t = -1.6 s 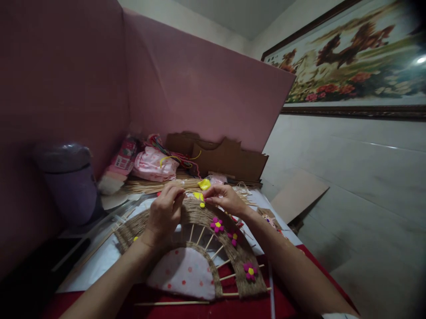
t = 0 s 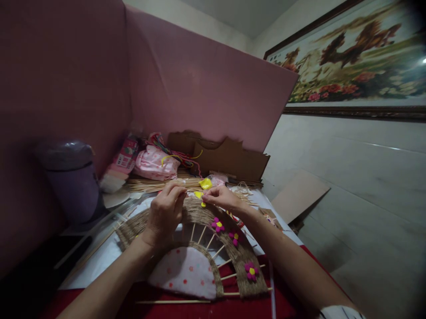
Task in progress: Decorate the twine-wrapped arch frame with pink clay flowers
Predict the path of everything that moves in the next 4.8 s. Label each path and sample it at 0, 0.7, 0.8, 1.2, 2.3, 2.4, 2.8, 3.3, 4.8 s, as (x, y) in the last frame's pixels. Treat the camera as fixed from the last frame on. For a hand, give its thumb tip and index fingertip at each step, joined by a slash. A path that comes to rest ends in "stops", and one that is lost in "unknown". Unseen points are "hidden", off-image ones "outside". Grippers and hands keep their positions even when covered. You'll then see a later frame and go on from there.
small lump of pink clay: hidden hidden hidden hidden (202, 206) (203, 206) (202, 209) (188, 190) (206, 211)
left hand: (185, 194)/(188, 194) (185, 193)/(188, 195) (185, 193)/(189, 194) (185, 193)/(189, 195) (202, 200)/(203, 202) (203, 201)/(204, 204) (208, 211)/(203, 211) (191, 191)/(191, 183) (212, 212)/(205, 219)
right hand: (201, 197)/(206, 206) (203, 193)/(205, 202) (202, 198)/(205, 202) (204, 208)/(203, 203) (205, 214)/(203, 208) (208, 212)/(205, 208) (210, 215)/(206, 217) (232, 188)/(229, 190) (210, 216)/(209, 217)

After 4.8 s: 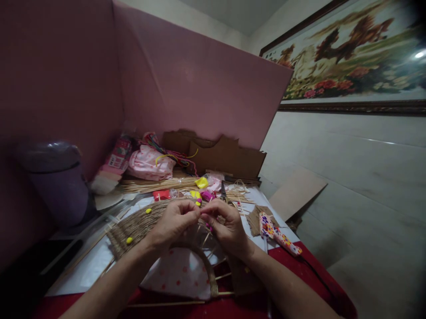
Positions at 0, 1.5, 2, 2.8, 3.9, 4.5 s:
pink clay petal: hidden (214, 195) (213, 196) (209, 203) (201, 206) (202, 205)
left hand: (205, 211)/(198, 218) (192, 192)/(192, 193) (191, 194)/(192, 192) (186, 197)/(187, 193) (180, 197)/(184, 195) (180, 197)/(185, 196)
right hand: (203, 215)/(202, 216) (218, 193)/(210, 193) (216, 199)/(213, 197) (210, 204)/(209, 203) (205, 206)/(201, 207) (207, 202)/(204, 204)

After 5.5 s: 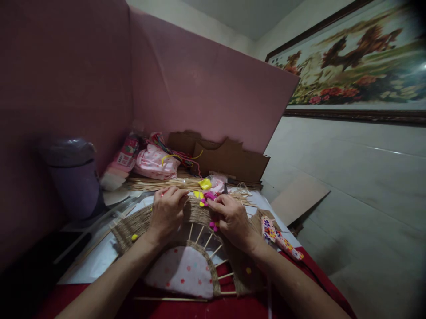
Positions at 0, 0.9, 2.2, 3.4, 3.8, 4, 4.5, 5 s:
small lump of pink clay: hidden hidden hidden hidden hidden (191, 197) (206, 207) (206, 207)
left hand: (186, 196)/(190, 196) (186, 196)/(190, 195) (186, 196)/(190, 195) (186, 196)/(190, 196) (186, 188)/(187, 178) (199, 196)/(200, 191) (211, 206)/(209, 192) (209, 209)/(208, 207)
right hand: (216, 211)/(204, 203) (213, 208)/(205, 205) (202, 205)/(202, 200) (204, 207)/(199, 198) (214, 191)/(210, 190) (211, 200)/(206, 197) (209, 212)/(205, 208) (207, 214)/(205, 210)

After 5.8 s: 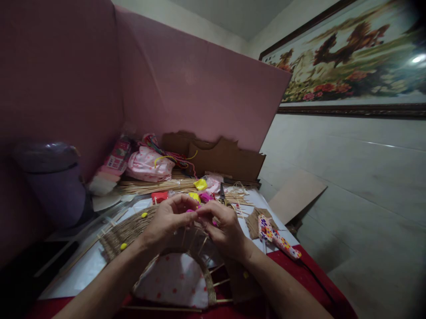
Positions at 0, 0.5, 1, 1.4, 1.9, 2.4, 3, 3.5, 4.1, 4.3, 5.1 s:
small lump of pink clay: (192, 212) (185, 203) (200, 207) (180, 204) (196, 205) (175, 209) (178, 206) (193, 206) (188, 212) (193, 205) (188, 206)
left hand: (201, 213)/(198, 208) (188, 196)/(189, 195) (202, 211)/(198, 214) (186, 191)/(185, 200) (195, 202)/(191, 209) (185, 194)/(185, 200) (186, 194)/(186, 197) (194, 199)/(197, 206) (203, 213)/(202, 212) (196, 203)/(194, 207) (192, 204)/(192, 199)
right hand: (201, 218)/(196, 218) (219, 210)/(211, 209) (205, 207)/(203, 208) (215, 199)/(211, 201) (207, 206)/(205, 208) (209, 206)/(203, 202) (207, 206)/(203, 198) (206, 207)/(204, 203) (201, 211)/(201, 210) (208, 208)/(207, 206) (208, 205)/(207, 206)

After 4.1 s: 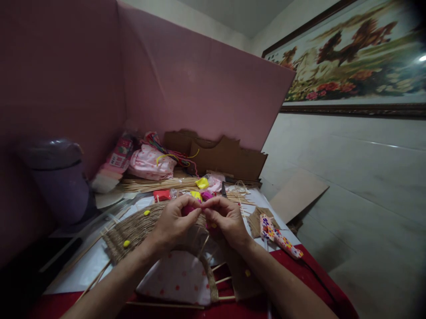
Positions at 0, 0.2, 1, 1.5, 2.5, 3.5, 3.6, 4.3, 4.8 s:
small lump of pink clay: (190, 210) (196, 203) (191, 204) (185, 208) (191, 204) hidden hidden (179, 200) (178, 202)
left hand: (206, 212)/(205, 210) (199, 201)/(197, 205) (195, 203)/(195, 197) (192, 189)/(197, 201) (197, 196)/(198, 196) (202, 204)/(203, 209) (206, 206)/(204, 219) (195, 199)/(192, 195) (192, 204)/(192, 199)
right hand: (204, 209)/(204, 209) (211, 206)/(210, 205) (211, 204)/(210, 204) (209, 207)/(209, 207) (220, 196)/(209, 204) (205, 213)/(213, 208) (201, 217)/(210, 213) (225, 189)/(222, 190) (213, 195)/(212, 201)

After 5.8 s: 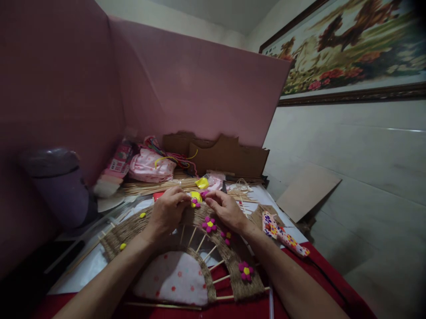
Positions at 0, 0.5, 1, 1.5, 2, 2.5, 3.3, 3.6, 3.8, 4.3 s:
left hand: (190, 199)/(194, 203) (189, 200)/(195, 200) (186, 202)/(194, 202) (182, 203)/(191, 202) (183, 203)/(191, 198) (181, 202)/(189, 200) (180, 202)/(187, 201) (182, 204)/(187, 207) (182, 204)/(187, 208) (186, 205)/(193, 204)

